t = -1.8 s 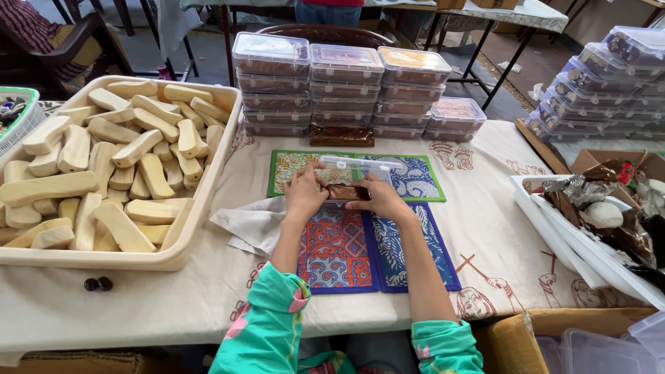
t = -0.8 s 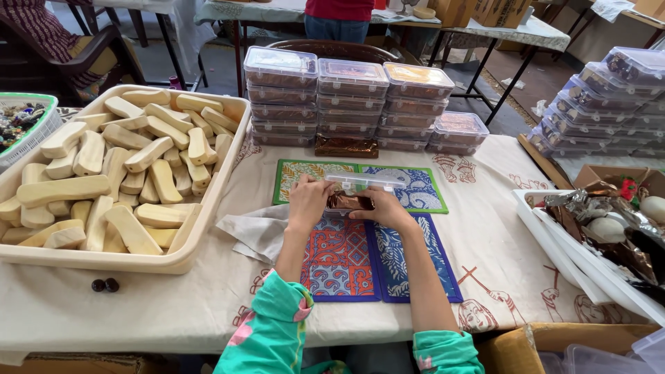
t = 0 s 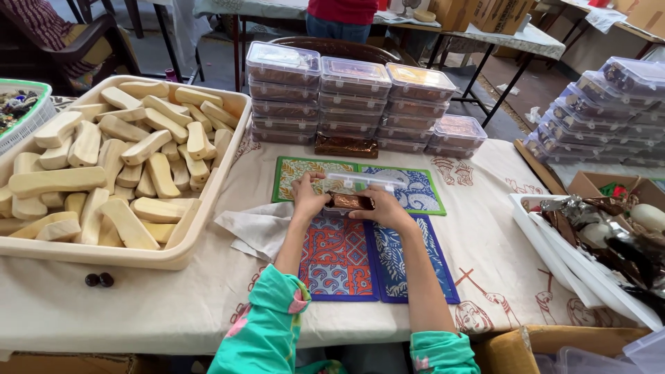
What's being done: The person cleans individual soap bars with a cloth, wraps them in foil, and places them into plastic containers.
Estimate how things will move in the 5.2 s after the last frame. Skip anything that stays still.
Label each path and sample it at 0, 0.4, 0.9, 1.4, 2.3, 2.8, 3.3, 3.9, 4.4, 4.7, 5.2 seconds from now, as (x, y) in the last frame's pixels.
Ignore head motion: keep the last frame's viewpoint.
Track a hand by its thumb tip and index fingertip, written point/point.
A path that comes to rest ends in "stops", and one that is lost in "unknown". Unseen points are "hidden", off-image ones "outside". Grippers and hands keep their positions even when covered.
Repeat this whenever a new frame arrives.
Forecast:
copper foil-wrapped soap bar: (348, 202) (344, 203) (350, 190) (365, 198) (366, 198) (367, 199) (367, 198) (367, 196) (368, 194) (356, 197) (365, 199)
copper foil-wrapped soap bar: (346, 146) (346, 146) (346, 146) (346, 146) (343, 143) (342, 147) (343, 150) (381, 130) (431, 121) (423, 159) (362, 197)
left hand: (327, 198)/(321, 176) (321, 196)/(309, 178) (374, 222)/(364, 209) (354, 210)/(347, 191) (354, 209)/(348, 188) (355, 209)/(348, 188) (356, 208)/(347, 188) (360, 215)/(342, 189) (348, 201)/(345, 182) (351, 222)/(351, 220) (355, 196)/(359, 185)
right hand: (350, 218)/(356, 194) (348, 218)/(353, 195) (359, 206)/(354, 186) (359, 180)/(357, 167) (353, 155)/(353, 135) (351, 160)/(355, 136) (352, 160)/(354, 139) (390, 129)/(399, 118) (442, 128)/(443, 124) (448, 170)/(421, 153) (384, 200)/(369, 195)

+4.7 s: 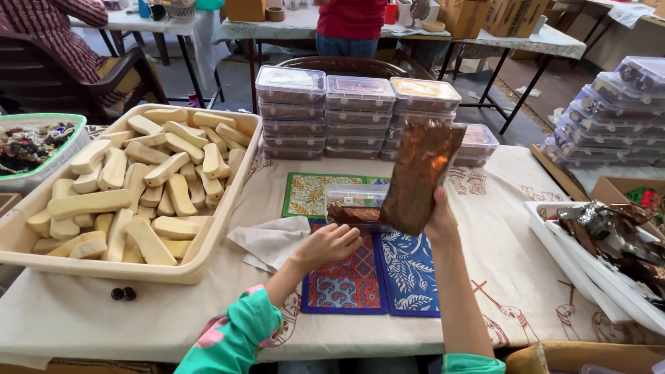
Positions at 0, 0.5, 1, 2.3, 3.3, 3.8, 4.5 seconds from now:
copper foil-wrapped soap bar: (355, 215) (365, 217) (373, 218) (354, 216) stops
copper foil-wrapped soap bar: (419, 177) (363, 214) (366, 180) (355, 198) (355, 198) (355, 196) (358, 202)
left hand: (351, 240)/(351, 238) (355, 214)/(359, 203) (352, 220)/(351, 207) (329, 186)/(335, 198) (356, 191)/(352, 179) (349, 188)/(347, 182) (347, 192)/(345, 191)
right hand: (441, 188)/(416, 171) (382, 218)/(368, 213) (370, 178)/(384, 158) (370, 211)/(370, 184) (368, 212)/(366, 183) (365, 208)/(364, 182) (369, 205)/(363, 193)

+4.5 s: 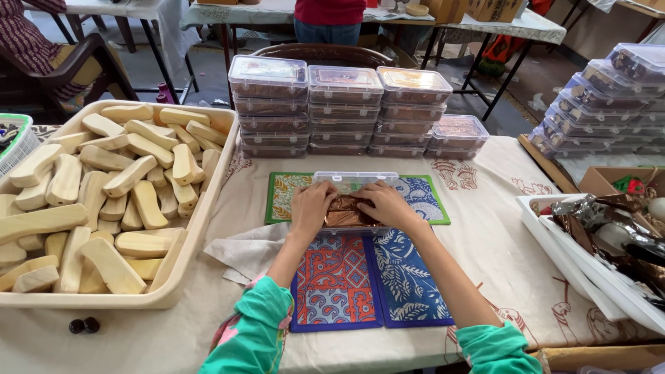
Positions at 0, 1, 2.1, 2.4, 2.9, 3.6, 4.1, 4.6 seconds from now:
left hand: (335, 193)/(332, 192) (325, 197)/(326, 191) (317, 202)/(308, 200) (318, 205)/(312, 198) (316, 197)/(309, 195) (320, 199)/(310, 206) (321, 220)/(305, 194) (301, 190)/(300, 181)
right hand: (359, 206)/(352, 194) (382, 194)/(378, 189) (348, 212)/(349, 205) (348, 212)/(349, 204) (348, 212)/(348, 203) (347, 212)/(347, 203) (349, 212)/(349, 203) (360, 206)/(363, 199)

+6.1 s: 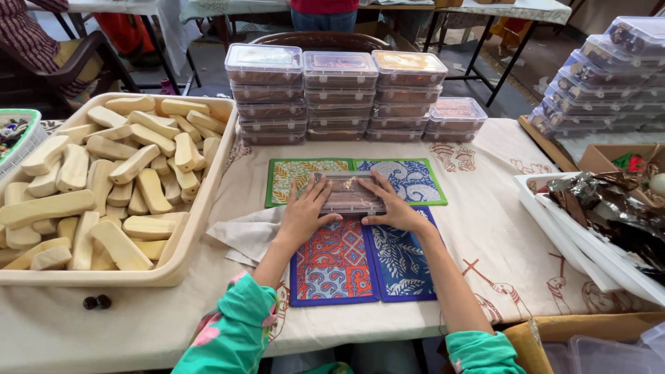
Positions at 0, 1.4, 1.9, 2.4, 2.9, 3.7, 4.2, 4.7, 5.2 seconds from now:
clear plastic container with hinged lid: (351, 195) (349, 193) (349, 191) (355, 186) (354, 175) (491, 106) (478, 103) (460, 100) (463, 97)
copper foil-wrapped soap bar: (351, 203) (351, 200) (351, 198) (357, 193) (358, 182) (490, 115) (479, 111) (461, 107) (465, 104)
copper foil-wrapped soap bar: (350, 187) (349, 185) (349, 183) (355, 179) (353, 166) (493, 100) (477, 99) (461, 96) (463, 93)
left hand: (340, 217)/(329, 180) (341, 215)/(332, 178) (338, 223)/(335, 180) (342, 211)/(341, 183) (343, 204)/(344, 179) (350, 215)/(348, 194) stops
right hand: (363, 225)/(359, 180) (362, 223)/(360, 178) (364, 219)/(362, 179) (375, 197)/(378, 174) (384, 179)/(372, 178) (510, 110)/(500, 118) (495, 104)/(490, 113) (474, 99)/(471, 109) (482, 97)/(472, 113)

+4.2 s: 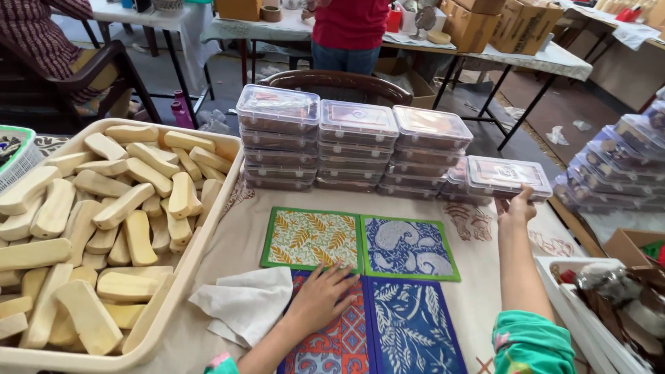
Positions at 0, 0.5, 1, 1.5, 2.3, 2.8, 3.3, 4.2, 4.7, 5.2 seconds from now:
clear plastic container with hinged lid: (507, 178) (485, 167) (488, 166) (495, 179) stops
copper foil-wrapped soap bar: (507, 184) (486, 174) (491, 172) hidden hidden hidden hidden hidden hidden hidden
copper foil-wrapped soap bar: (506, 170) (487, 162) (490, 160) hidden hidden hidden hidden hidden hidden hidden
white cleaning cloth: (244, 302) (244, 302) (244, 302) (244, 302) (235, 312) (269, 289) (364, 249) (388, 236) (401, 252) (363, 254)
pale yellow soap bar: (124, 206) (124, 206) (124, 206) (124, 206) (124, 209) (116, 196) (164, 181) (231, 164) (343, 248) (347, 246)
pale yellow soap bar: (182, 194) (182, 194) (182, 194) (182, 194) (182, 194) (182, 194) (173, 200) (261, 188) (356, 305) (356, 305)
left hand: (354, 299)/(356, 276) (354, 300)/(355, 278) (356, 301)/(357, 281) (361, 305)/(360, 284) (155, 209)/(146, 196) (114, 213)/(104, 187) (187, 199)/(169, 194) (250, 201)/(237, 187) (349, 272)/(342, 244) (348, 263)/(344, 247)
right hand: (526, 181)/(519, 187) (502, 168)/(497, 177) (511, 169)/(498, 182) (429, 194)/(444, 192) (268, 318)/(267, 295) (295, 289)/(302, 262) (374, 259)/(384, 244) (429, 238)/(413, 229) (448, 246)/(431, 227) (414, 252)/(366, 238)

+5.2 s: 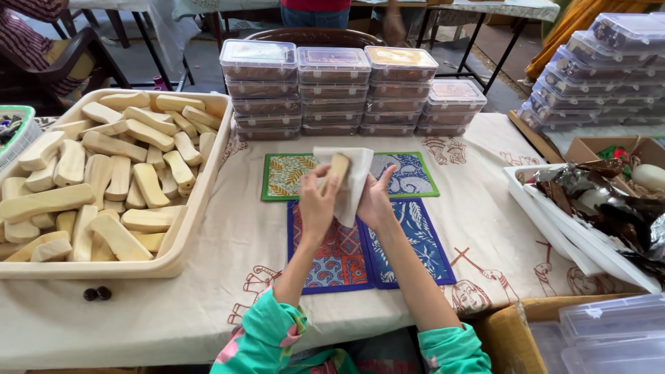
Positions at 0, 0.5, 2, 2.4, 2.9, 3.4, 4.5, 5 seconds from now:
white cleaning cloth: (350, 182) (354, 181) (347, 201) (371, 192) (347, 202) (369, 178) (383, 171) (366, 184)
pale yellow soap bar: (336, 173) (367, 188) (349, 163) (368, 177) (345, 165) (377, 200) (382, 192) (361, 160)
left hand: (337, 177)/(332, 167) (366, 209)/(363, 181) (355, 195)/(320, 151) (351, 186)/(349, 164) (358, 198)/(318, 150) (368, 205)/(367, 177) (370, 202)/(366, 185) (360, 200)/(331, 167)
right hand: (391, 166)/(351, 162) (383, 162)/(368, 164) (358, 165)/(347, 165) (393, 159)/(383, 165) (355, 168)/(348, 168) (391, 163)/(384, 165) (402, 163)/(392, 164) (376, 161)/(368, 163)

